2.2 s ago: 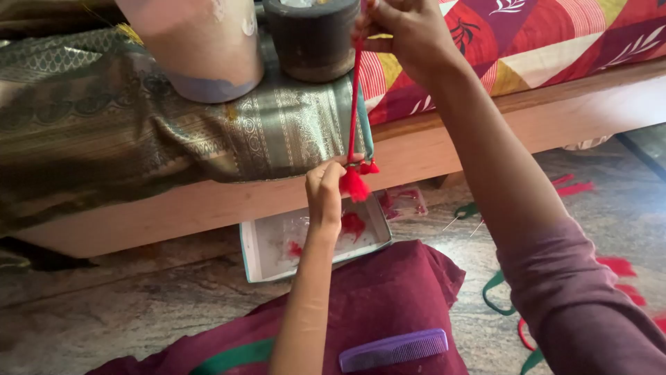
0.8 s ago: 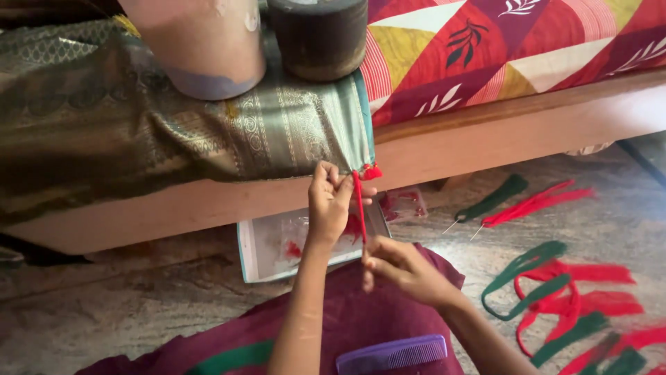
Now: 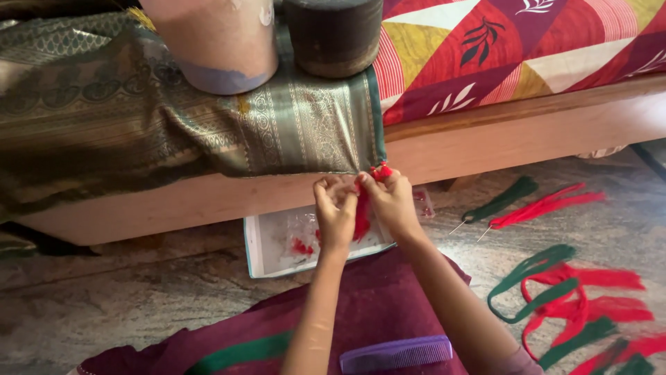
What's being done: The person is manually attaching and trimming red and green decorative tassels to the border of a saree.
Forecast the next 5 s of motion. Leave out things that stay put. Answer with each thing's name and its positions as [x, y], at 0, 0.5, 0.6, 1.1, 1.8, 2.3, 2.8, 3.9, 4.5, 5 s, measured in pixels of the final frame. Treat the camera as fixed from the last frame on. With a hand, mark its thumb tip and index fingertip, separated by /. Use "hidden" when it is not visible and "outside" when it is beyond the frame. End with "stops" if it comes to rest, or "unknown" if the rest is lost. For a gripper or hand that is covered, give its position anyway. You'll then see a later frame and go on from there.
red thread tassel bundle: [361, 211] [356, 213] [355, 214] [386, 210] [377, 216] [360, 192] [357, 210] [355, 193] [356, 207] [356, 211]
purple plastic comb: [396, 354] [396, 354] [396, 354] [396, 354] [396, 354] [396, 354] [396, 354] [398, 363] [416, 187] [418, 198]
left hand: [354, 188]/[340, 179] [354, 170]/[363, 181] [353, 169]/[363, 180] [359, 178]/[368, 174] [359, 179]/[365, 177] [355, 183]/[364, 186] [350, 192]/[349, 183] [352, 169]/[362, 175] stops
right hand: [361, 177]/[358, 182] [361, 185]/[353, 189] [366, 185]/[353, 191] [410, 204]/[380, 226] [383, 236]/[376, 251] [357, 219]/[349, 213] [358, 174]/[352, 178] [401, 344]/[391, 334] [420, 195]/[400, 181] [425, 197]/[413, 186]

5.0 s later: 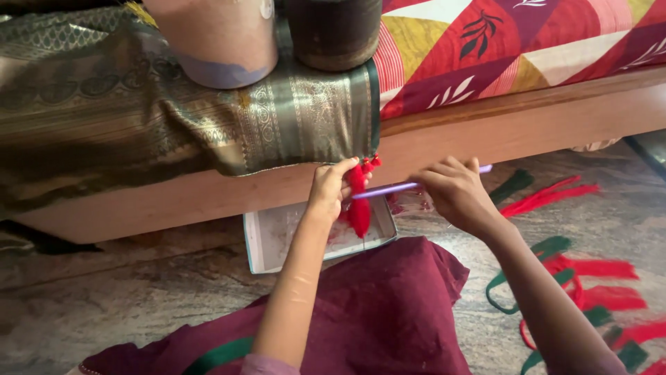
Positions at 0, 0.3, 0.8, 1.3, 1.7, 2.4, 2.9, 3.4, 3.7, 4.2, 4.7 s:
red thread tassel bundle: [358, 202] [357, 194] [365, 206] [362, 195] [365, 215] [369, 211] [375, 202] [372, 213] [374, 218] [371, 232] [367, 232]
purple plastic comb: [420, 182] [438, 205] [438, 204] [403, 354] stops
left hand: [354, 160]/[363, 164] [358, 162]/[360, 175] [359, 163]/[368, 168] [362, 174]/[371, 176] [365, 180]/[366, 183] [369, 169]/[377, 176] [375, 172]/[378, 171] [374, 183]/[377, 190] [373, 184]/[373, 194] [372, 189]/[368, 189] [368, 188]/[363, 187]
right hand: [426, 187]/[415, 177] [427, 196]/[416, 190] [422, 198]/[405, 193] [399, 312]/[390, 313] [368, 169]/[359, 174] [372, 180]/[358, 180] [387, 191]/[377, 183] [359, 130]/[356, 118] [299, 107]/[293, 100] [245, 119]/[246, 116] [256, 115]/[256, 104]

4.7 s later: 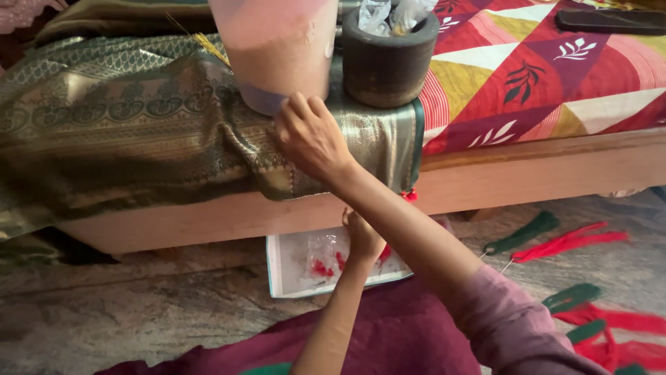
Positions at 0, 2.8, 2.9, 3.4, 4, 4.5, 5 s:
red thread tassel bundle: [386, 251] [380, 220] [380, 219] [378, 221] [378, 231] stops
left hand: [389, 207]/[384, 206] [381, 188]/[380, 189] [381, 188]/[378, 193] [379, 193]/[388, 198] [381, 194]/[385, 196] [378, 195]/[378, 193] [371, 196]/[374, 195]
right hand: [289, 131]/[291, 120] outside [463, 299]/[451, 287] [395, 192]/[394, 192] [407, 176]/[405, 178] [357, 175]/[364, 174] [388, 201]/[380, 192]

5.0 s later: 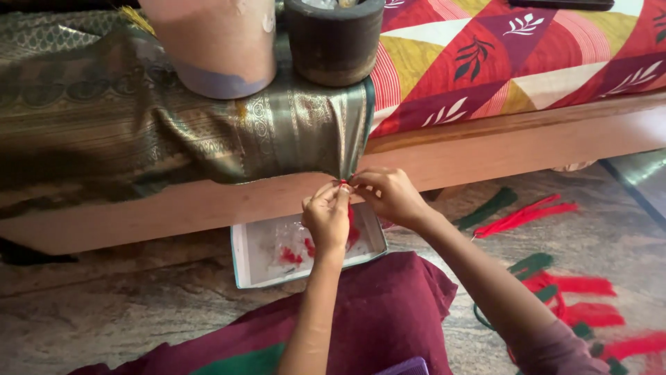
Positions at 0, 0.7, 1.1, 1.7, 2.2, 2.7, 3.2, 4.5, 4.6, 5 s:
right hand: [360, 191]/[352, 182] [328, 178]/[333, 177] [334, 173]/[322, 165] [353, 191]/[349, 180] [356, 193]/[355, 176] [358, 197]/[350, 183] [385, 200]/[366, 187] [356, 190]/[352, 179] [362, 189]/[358, 183] [356, 181]/[349, 172]

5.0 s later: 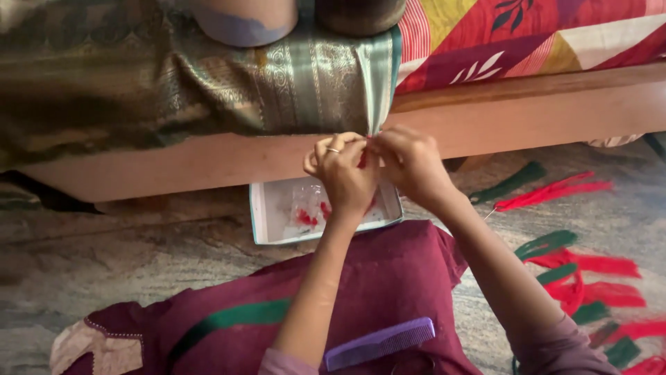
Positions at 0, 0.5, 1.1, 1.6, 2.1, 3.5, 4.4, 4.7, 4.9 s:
thin gold thread piece: [375, 150] [377, 147] [379, 143] [381, 137] [384, 138] [378, 135] [378, 145] stops
left hand: [374, 145]/[370, 146] [374, 144]/[372, 145] [380, 150]/[367, 148] [373, 135]/[374, 134] [377, 140]/[379, 135] [371, 131]/[377, 137] [367, 131]/[362, 134] [365, 129]/[358, 134] [365, 133]/[357, 137]
right hand: [380, 149]/[373, 140] [384, 127]/[386, 125] [380, 138]/[378, 141] [388, 136]/[386, 138] [391, 138]/[390, 135] [379, 143]/[385, 129] [389, 151]/[389, 151] [392, 151]/[392, 150] [396, 148]/[396, 147]

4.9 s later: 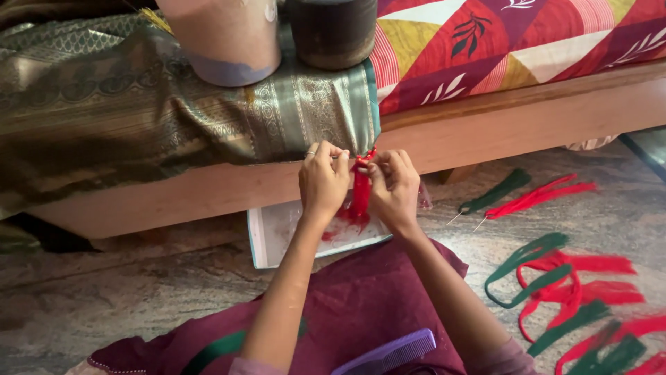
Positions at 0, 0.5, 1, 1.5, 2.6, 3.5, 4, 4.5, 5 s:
left hand: [346, 152]/[339, 157] [362, 160]/[364, 157] [353, 151]/[349, 151] [353, 149]/[353, 149] [351, 141]/[368, 157] [365, 149]/[361, 168] [363, 154]/[366, 169] [355, 172]/[354, 172] [355, 176]/[355, 179]
right hand: [373, 163]/[373, 163] [377, 156]/[377, 157] [365, 153]/[359, 144] [364, 160]/[363, 155] [382, 148]/[379, 149] [373, 154]/[374, 152] [375, 157]/[375, 159] [368, 182]/[369, 179] [377, 244]/[376, 239]

